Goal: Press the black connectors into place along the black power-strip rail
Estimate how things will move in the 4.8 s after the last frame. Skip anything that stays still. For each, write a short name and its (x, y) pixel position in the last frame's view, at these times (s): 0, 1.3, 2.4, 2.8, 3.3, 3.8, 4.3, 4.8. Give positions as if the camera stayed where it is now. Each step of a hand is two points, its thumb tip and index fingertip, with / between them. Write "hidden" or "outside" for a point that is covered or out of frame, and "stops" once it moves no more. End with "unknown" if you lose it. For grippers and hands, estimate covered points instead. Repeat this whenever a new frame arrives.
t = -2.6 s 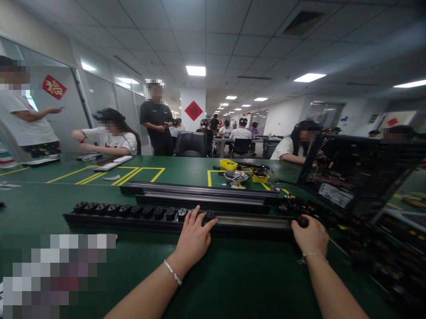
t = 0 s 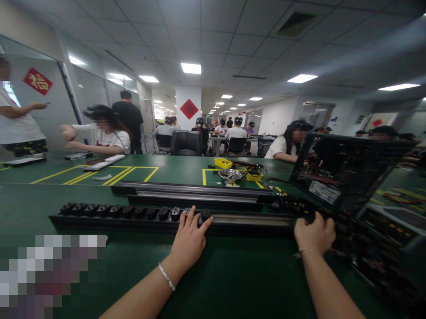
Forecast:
black socket connector: (206, 214) (217, 215) (219, 216) (224, 215) (227, 215) (229, 214) (233, 214) (236, 213)

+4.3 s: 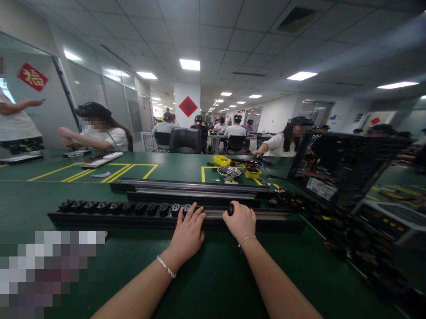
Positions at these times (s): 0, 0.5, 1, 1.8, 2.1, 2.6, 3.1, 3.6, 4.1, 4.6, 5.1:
black socket connector: (232, 210) (234, 209) (236, 210) (239, 210) (240, 210) (243, 210) (246, 210) (248, 210) (251, 209) (253, 210) (255, 210)
left hand: (202, 229)/(207, 215) (202, 228)/(206, 214) (198, 219)/(191, 202) stops
right hand: (228, 212)/(230, 205) (231, 211)/(232, 203) (232, 211)/(235, 203) (236, 211)/(239, 203) (237, 211)/(239, 203) (240, 211)/(244, 204) (243, 211)/(246, 204) (245, 212)/(247, 204) (248, 212)/(251, 204) (250, 212)/(253, 204) (252, 212)/(254, 203)

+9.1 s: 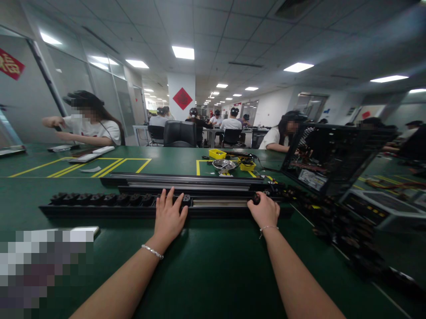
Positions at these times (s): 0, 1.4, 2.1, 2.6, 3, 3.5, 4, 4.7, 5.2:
black socket connector: (256, 198) (260, 200) (266, 199) (268, 200) (269, 200) (270, 200) (274, 200) (278, 199) (279, 199)
black socket connector: (187, 199) (195, 200) stops
left hand: (184, 206)/(182, 195) (194, 215)/(192, 200) stops
right hand: (252, 201)/(256, 194) (257, 201)/(260, 194) (262, 201)/(263, 194) (263, 201)/(265, 195) (264, 201)/(267, 195) (266, 201)/(269, 195) (269, 201)/(273, 195) (270, 201)/(277, 194) (271, 200)/(278, 195)

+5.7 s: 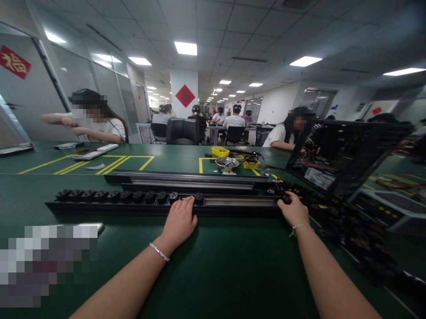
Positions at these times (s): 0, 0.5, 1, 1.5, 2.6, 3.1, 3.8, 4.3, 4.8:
black socket connector: (287, 198) (288, 199) (291, 199) (293, 199) (299, 201) (308, 204) (310, 205) hidden hidden
right hand: (279, 200)/(285, 194) (281, 200)/(286, 193) (284, 200)/(287, 194) (284, 200)/(291, 194) (292, 202)/(297, 197) (299, 203)/(304, 199) (304, 208)/(308, 201) (310, 200)/(311, 192) (198, 199)/(201, 192)

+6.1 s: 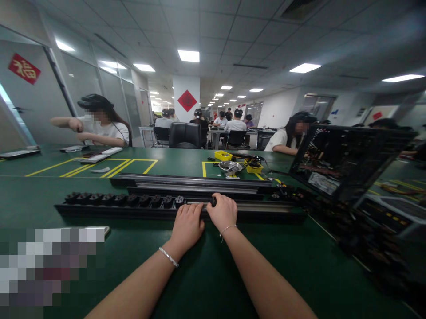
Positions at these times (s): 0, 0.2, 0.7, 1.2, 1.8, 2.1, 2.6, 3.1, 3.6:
black socket connector: (213, 201) (216, 202) (218, 201) (221, 201) (224, 201) (226, 201) (229, 200) stops
right hand: (212, 204)/(212, 198) (213, 204)/(215, 198) (216, 204)/(218, 198) (218, 204)/(221, 197) (221, 204)/(225, 196) (224, 204)/(227, 196) (227, 204)/(230, 196) stops

